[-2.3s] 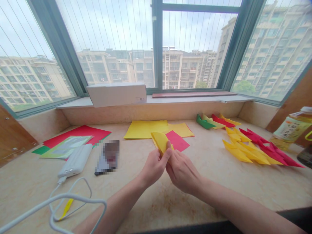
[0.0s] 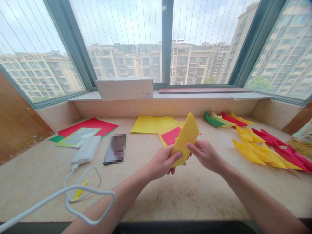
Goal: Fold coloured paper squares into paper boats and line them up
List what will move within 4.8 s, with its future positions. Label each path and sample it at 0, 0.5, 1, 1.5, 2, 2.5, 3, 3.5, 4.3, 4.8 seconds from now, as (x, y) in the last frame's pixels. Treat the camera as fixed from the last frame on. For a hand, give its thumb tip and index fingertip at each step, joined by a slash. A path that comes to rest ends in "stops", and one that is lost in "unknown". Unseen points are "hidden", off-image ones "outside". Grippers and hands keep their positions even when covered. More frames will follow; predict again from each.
yellow paper boat: (185, 139) (184, 144) (184, 146) (183, 142) (176, 146) (176, 155) (178, 159) (184, 164) (177, 155) (181, 162)
left hand: (184, 153)/(187, 157) (182, 155)/(186, 162) (181, 156)/(185, 160) (172, 151)/(171, 150) (169, 149)/(170, 143) (168, 150)/(172, 149) (173, 157)/(172, 159) (180, 163)/(178, 165) (174, 148)/(176, 152) (178, 153)/(181, 159)
right hand: (187, 145)/(185, 155) (182, 148)/(182, 156) (192, 142)/(182, 153) (192, 140)/(185, 140) (186, 146)/(181, 143) (181, 153)/(178, 152) (182, 152)/(179, 151) (187, 155)/(193, 161) (182, 150)/(181, 156) (184, 146)/(187, 155)

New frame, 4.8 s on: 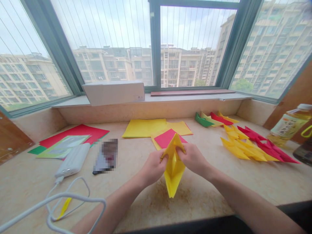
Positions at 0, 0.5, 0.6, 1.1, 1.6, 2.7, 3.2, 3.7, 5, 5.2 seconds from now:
yellow paper boat: (174, 164) (174, 167) (175, 167) (170, 158) (166, 157) (174, 126) (195, 122) hidden (192, 120) (192, 120)
left hand: (170, 156)/(173, 161) (172, 159)/(174, 166) (171, 160)/(174, 165) (167, 153)/(170, 156) (164, 153)/(167, 154) (161, 145)/(162, 141) (164, 153)/(169, 152) stops
right hand: (176, 148)/(179, 157) (178, 147)/(179, 154) (177, 145)/(180, 153) (175, 154)/(172, 158) (173, 150)/(169, 142) (186, 134)/(183, 134) (197, 127)/(198, 126) unknown

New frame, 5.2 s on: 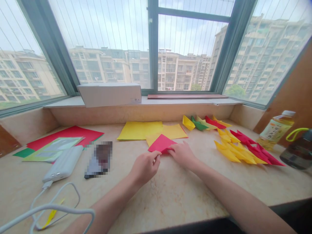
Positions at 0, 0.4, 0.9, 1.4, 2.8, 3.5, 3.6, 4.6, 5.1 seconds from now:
red paper square: (162, 144) (135, 151) (146, 155) (146, 159) (153, 158) (144, 162) (144, 160) (135, 176) (138, 151)
left hand: (160, 157)/(163, 156) (157, 146)/(160, 142) (158, 147)/(160, 144) (153, 143)/(157, 141) (156, 145)/(155, 145) (159, 155)/(163, 154) (158, 153)/(162, 152) (166, 165)/(168, 170) (158, 147)/(159, 144)
right hand: (169, 149)/(168, 151) (163, 158)/(158, 151) (172, 138)/(167, 140) (170, 145)/(167, 140) (170, 142)/(171, 142) (167, 153)/(166, 155) (170, 149)/(169, 152) (170, 150)/(169, 148) (167, 147)/(166, 145)

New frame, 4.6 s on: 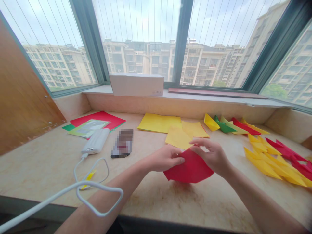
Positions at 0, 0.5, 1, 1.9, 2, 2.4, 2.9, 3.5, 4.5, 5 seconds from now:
red paper square: (189, 166) (182, 143) (182, 146) (179, 150) (179, 151) (175, 146) (183, 143) (190, 152) (190, 157) (186, 158)
left hand: (189, 161)/(189, 166) (182, 141)/(182, 138) (181, 139)/(183, 140) (171, 135)/(179, 143) (171, 136)/(182, 143) (174, 133)/(175, 139) (178, 136)/(173, 132) (184, 147)/(184, 152) (195, 161)/(192, 165) (195, 154)/(190, 158)
right hand: (193, 146)/(191, 144) (190, 143)/(188, 141) (190, 142)/(190, 140) (184, 157)/(175, 146) (184, 158)/(176, 146) (186, 162)/(176, 149) (192, 146)/(187, 145) (198, 145)/(193, 142) (195, 144)/(192, 133) (190, 146)/(184, 144)

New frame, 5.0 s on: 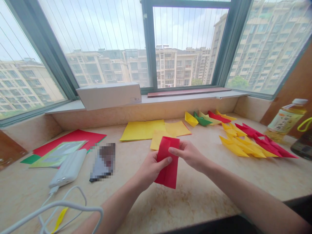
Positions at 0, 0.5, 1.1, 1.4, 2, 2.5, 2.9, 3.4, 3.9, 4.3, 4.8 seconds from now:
red paper square: (168, 162) (170, 165) (173, 166) (170, 168) (177, 167) (176, 167) (177, 171) (177, 166) (168, 166) stops
left hand: (174, 157)/(173, 161) (177, 161)/(174, 165) (176, 159)/(176, 163) (174, 157)/(174, 159) (165, 148)/(170, 150) (166, 150)/(166, 153) (168, 152)/(166, 156) (165, 148)/(165, 152) (166, 148)/(170, 150) (167, 150)/(171, 153) (169, 155)/(168, 158)
right hand: (169, 150)/(165, 149) (169, 151)/(166, 146) (169, 150)/(167, 147) (171, 154)/(162, 151) (175, 151)/(166, 150) (170, 150)/(165, 147) (169, 151)/(166, 153) (172, 148)/(169, 147) (177, 151)/(166, 149) (171, 146)/(168, 139) (169, 150)/(171, 152)

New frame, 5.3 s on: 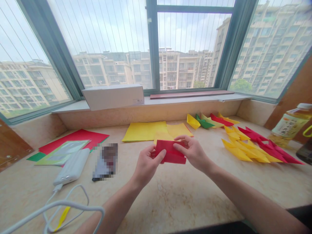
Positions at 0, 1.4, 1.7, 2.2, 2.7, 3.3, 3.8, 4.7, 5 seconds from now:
red paper square: (171, 151) (167, 155) (169, 159) (167, 153) (167, 151) (166, 147) (166, 149) (166, 155) (167, 155)
left hand: (168, 151)/(167, 150) (169, 150)/(169, 149) (168, 150)/(170, 152) (164, 148)/(164, 147) (165, 147)/(167, 149) (166, 148)/(166, 149) (169, 151)/(167, 153) (171, 155)/(170, 158) (170, 156)/(170, 161)
right hand: (174, 146)/(174, 142) (174, 156)/(164, 148) (173, 154)/(165, 150) (175, 149)/(172, 149) (178, 151)/(169, 153) (175, 145)/(170, 146) (174, 147)/(170, 150) (172, 155)/(169, 157) (172, 156)/(170, 159)

